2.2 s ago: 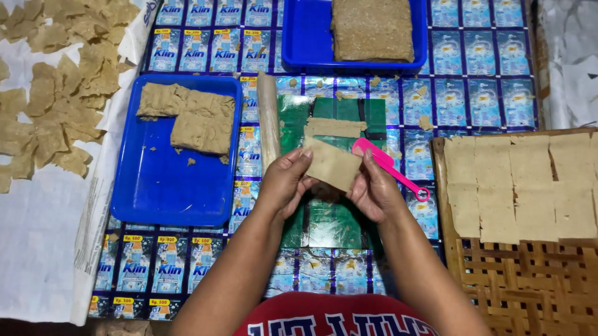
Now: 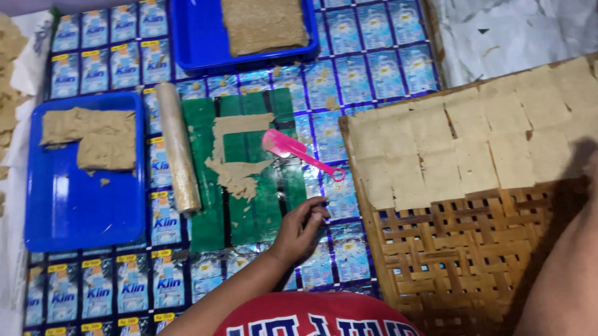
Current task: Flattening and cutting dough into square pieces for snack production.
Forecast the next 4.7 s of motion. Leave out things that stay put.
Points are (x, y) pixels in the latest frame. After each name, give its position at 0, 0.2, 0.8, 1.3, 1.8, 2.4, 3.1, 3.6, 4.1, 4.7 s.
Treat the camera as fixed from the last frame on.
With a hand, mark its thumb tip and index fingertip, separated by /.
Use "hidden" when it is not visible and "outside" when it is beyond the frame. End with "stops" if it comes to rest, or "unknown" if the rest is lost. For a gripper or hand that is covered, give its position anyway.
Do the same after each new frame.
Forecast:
pink plastic spatula: (299, 153) (299, 153) (258, 195) (228, 207) (207, 164) (234, 117) (114, 107) stops
dough scraps re-rolled as a sheet: (235, 159) (235, 159) (235, 159) (221, 159) (231, 137) (244, 134) (241, 140) (239, 135) (244, 129) (234, 138)
left hand: (319, 214)/(327, 200) (299, 203)/(315, 206) (237, 214)/(215, 191) (244, 219)/(207, 192) (241, 216)/(218, 192) (238, 140)/(233, 114) (238, 149)/(236, 123) (235, 146)/(240, 128) (225, 138)/(222, 119) (183, 183)/(154, 155)
right hand: (580, 108)/(569, 110) (369, 161)/(364, 160) (285, 201)/(271, 190) (273, 204)/(259, 196) (262, 163)/(254, 159) (298, 125)/(302, 127) (260, 146)/(255, 116) (246, 150)/(238, 130) (267, 134)/(263, 122) (271, 134)/(263, 122)

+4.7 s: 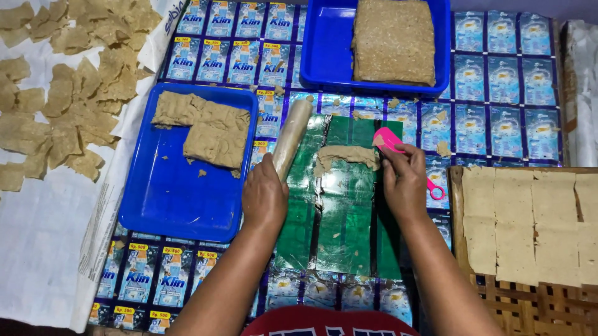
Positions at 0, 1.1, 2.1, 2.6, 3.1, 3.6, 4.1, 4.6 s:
plastic-wrapped rolling pin: (283, 154) (347, 157) (344, 139) (345, 153) (344, 160) (341, 152) (373, 138) (388, 147)
dough scraps re-rolled as a sheet: (348, 156) hidden (342, 158) (344, 143) (346, 141) (342, 142) (341, 158) (341, 158)
left hand: (282, 186)/(266, 155) (327, 132)/(319, 107) (317, 114)/(317, 87) (320, 133)/(319, 109) (319, 149)/(314, 124) (319, 137)/(312, 116) (315, 190)/(290, 167) (338, 176)/(320, 151)
right hand: (387, 161)/(384, 148) (374, 139)/(383, 113) (373, 122)/(382, 93) (370, 141)/(383, 114) (364, 156)/(386, 128) (359, 144)/(380, 117) (381, 184)/(404, 168) (390, 192)/(417, 179)

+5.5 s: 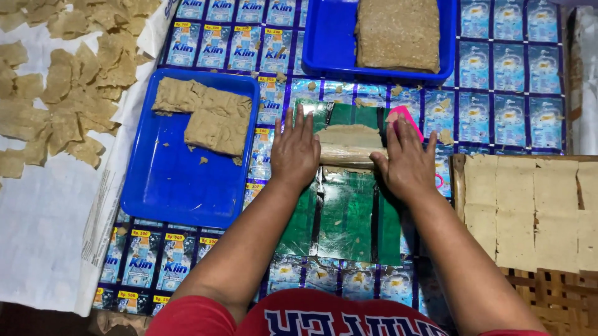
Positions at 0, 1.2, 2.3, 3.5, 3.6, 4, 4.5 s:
plastic-wrapped rolling pin: (348, 155) (344, 179) (342, 184) (342, 147) (342, 157) (343, 157) (347, 161)
dough scraps re-rolled as a sheet: (349, 140) (345, 148) (351, 158) (341, 167) (345, 145) stops
left hand: (318, 138)/(310, 117) (317, 161)/(308, 157) (326, 166)/(320, 157) (312, 124)/(309, 98) (313, 139)/(311, 116) (315, 139)/(312, 115) (311, 146)/(310, 118)
right hand: (374, 155)/(390, 129) (377, 158)/(379, 155) (364, 186)/(379, 186) (373, 136)/(394, 108) (372, 154)/(396, 124) (373, 148)/(396, 120) (383, 146)/(399, 121)

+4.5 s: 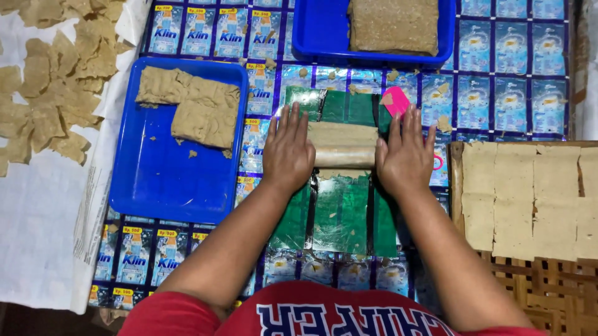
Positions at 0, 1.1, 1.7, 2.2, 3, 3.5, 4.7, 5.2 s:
pink plastic spatula: (401, 107) (401, 107) (401, 107) (401, 107) (414, 108) (392, 174) (365, 187) (341, 185)
plastic-wrapped rolling pin: (344, 157) (347, 142) (347, 151) (348, 179) (356, 155) (293, 135) stops
dough scraps re-rolled as a sheet: (343, 141) (347, 158) stops
left hand: (307, 143)/(305, 115) (319, 119)/(313, 95) (316, 134)/(311, 106) (320, 198)/(312, 168) (325, 170)/(318, 139) (298, 181)/(279, 154) (299, 183)/(285, 160) (299, 184)/(285, 161)
right hand: (379, 141)/(395, 115) (382, 124)/(392, 90) (379, 134)/(392, 105) (370, 194)/(395, 163) (410, 132)/(422, 119) (397, 174)/(405, 177) (380, 172)/(391, 166) (364, 173)/(375, 167)

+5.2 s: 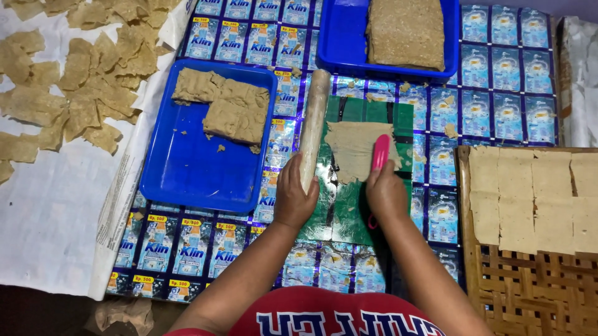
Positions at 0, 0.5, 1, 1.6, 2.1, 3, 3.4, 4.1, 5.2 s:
pink plastic spatula: (378, 164) (344, 189) (342, 170) (343, 180) (435, 153) (395, 136) (375, 132) (422, 169) (384, 163)
right hand: (374, 173)/(384, 169) (342, 197)/(350, 193) (340, 178)/(346, 178) (343, 187)/(349, 187) (439, 155)/(433, 153) (390, 138)/(392, 139) (371, 136)/(374, 135) (422, 171)/(420, 174) (386, 173)/(389, 173)

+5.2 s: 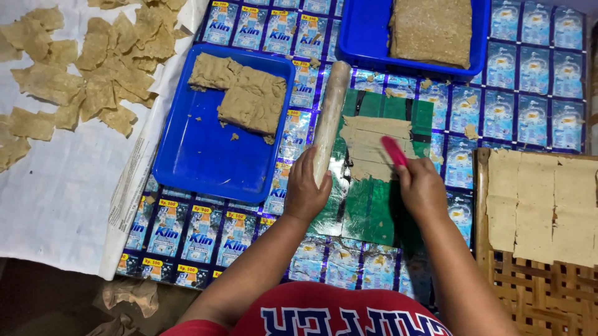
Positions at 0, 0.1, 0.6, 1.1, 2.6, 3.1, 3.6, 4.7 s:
pink plastic spatula: (400, 161) (425, 170) (410, 170) (428, 171) (424, 181) (433, 152) (422, 169) (425, 175)
cut dough square: (374, 147) (374, 147) (374, 147) (374, 147) (374, 147) (369, 139) (362, 136) (451, 206)
left hand: (327, 173)/(315, 148) (327, 172)/(316, 147) (328, 172)/(316, 148) (329, 173)/(317, 149) (387, 181)/(375, 146) (394, 151)/(394, 136) (370, 130)/(369, 125) (411, 195)/(407, 195)
right hand: (401, 171)/(404, 172) (419, 178)/(421, 184) (408, 175)/(414, 183) (426, 174)/(424, 185) (439, 197)/(415, 186) (444, 165)/(424, 162) (424, 190)/(421, 172) (470, 207)/(470, 197)

